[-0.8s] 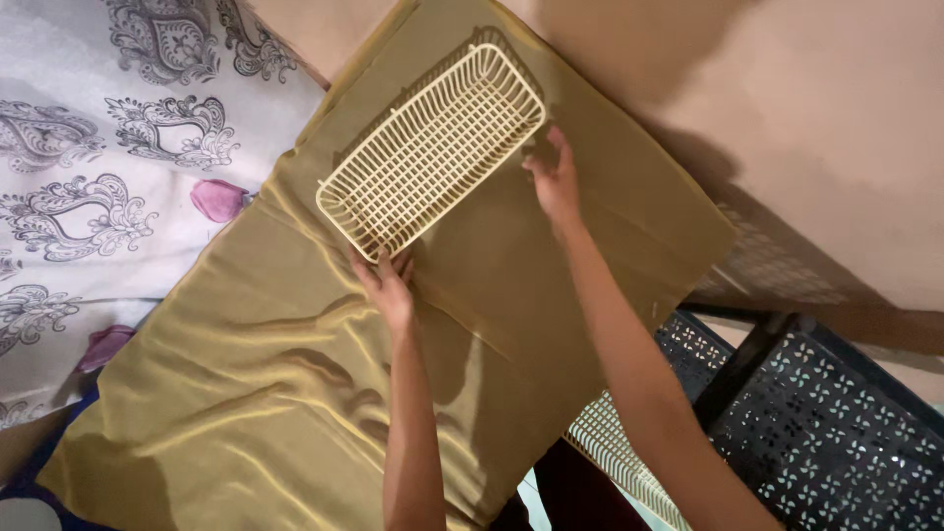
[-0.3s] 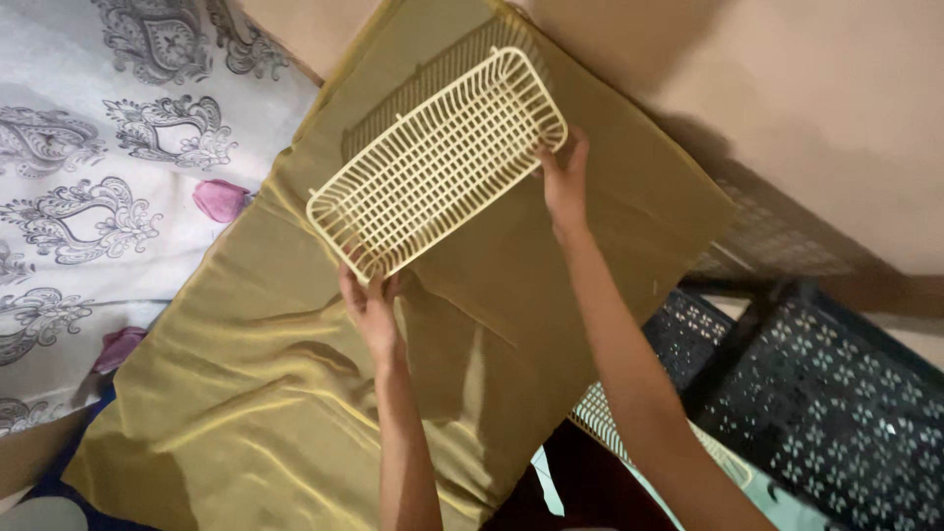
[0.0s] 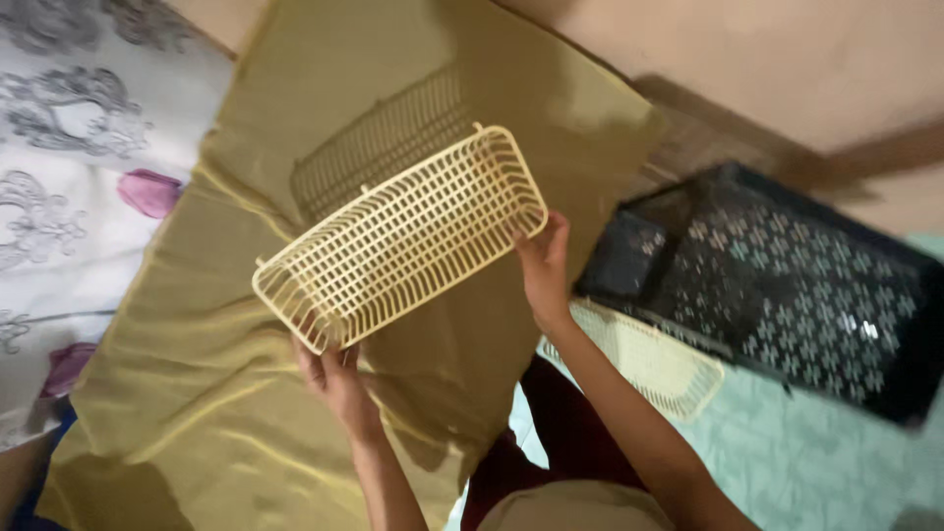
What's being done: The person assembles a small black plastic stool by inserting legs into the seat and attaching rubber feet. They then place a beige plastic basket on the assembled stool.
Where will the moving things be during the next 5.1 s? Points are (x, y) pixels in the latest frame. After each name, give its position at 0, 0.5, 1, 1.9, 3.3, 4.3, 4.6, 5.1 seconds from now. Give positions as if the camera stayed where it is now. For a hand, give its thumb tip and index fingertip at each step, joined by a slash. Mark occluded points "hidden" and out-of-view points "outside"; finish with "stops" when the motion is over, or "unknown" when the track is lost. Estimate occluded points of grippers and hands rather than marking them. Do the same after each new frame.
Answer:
beige plastic basket: (403, 240) (617, 439) outside outside (646, 385) (644, 404) hidden hidden
left hand: (331, 340)/(303, 316) (491, 474)/(482, 435) outside/(655, 502) (589, 524)/(584, 495) (603, 381)/(600, 361) (606, 373)/(606, 359) (592, 400)/(588, 386) (670, 404)/(661, 378)
right hand: (521, 232)/(538, 212) (752, 512)/(768, 483) outside outside (691, 432)/(700, 415) (695, 429)/(702, 419) (733, 464)/(733, 454) outside

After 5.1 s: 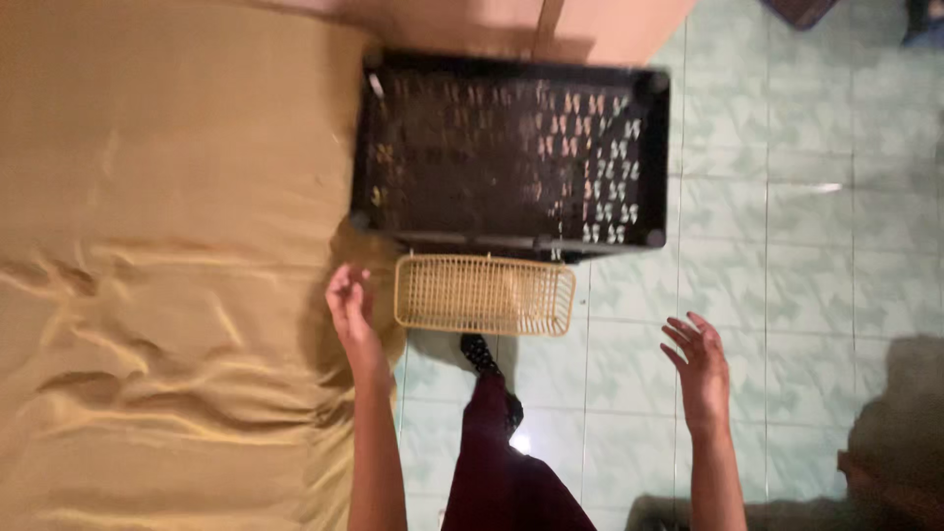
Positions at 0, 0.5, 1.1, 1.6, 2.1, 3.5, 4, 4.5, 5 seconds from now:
beige plastic basket: (484, 295) (488, 310) (502, 320) (516, 285) (511, 263) (519, 260) (521, 251) (511, 237) (507, 233)
black perforated plastic rack: (510, 153) (507, 192) (448, 203) (422, 199) (400, 207) (422, 177) (419, 172) (415, 169) (411, 162)
small white piece: (376, 86) (376, 86) (376, 86) (376, 86) (376, 86) (376, 86) (395, 226) (505, 205) (499, 198)
left hand: (355, 291)/(350, 272) (372, 233)/(372, 215) (354, 303)/(354, 286) (387, 335)/(364, 315) (412, 352)/(379, 330) (469, 310)/(419, 292) (469, 297)/(422, 285) (464, 292)/(412, 278) (464, 287)/(412, 273)
right hand: (709, 332)/(689, 314) (640, 222)/(636, 203) (591, 165)/(575, 148) (530, 103)/(520, 100) (463, 89)/(457, 76) (445, 185)/(437, 161) (434, 213)/(422, 202) (520, 201)/(518, 186) (510, 196)/(511, 184)

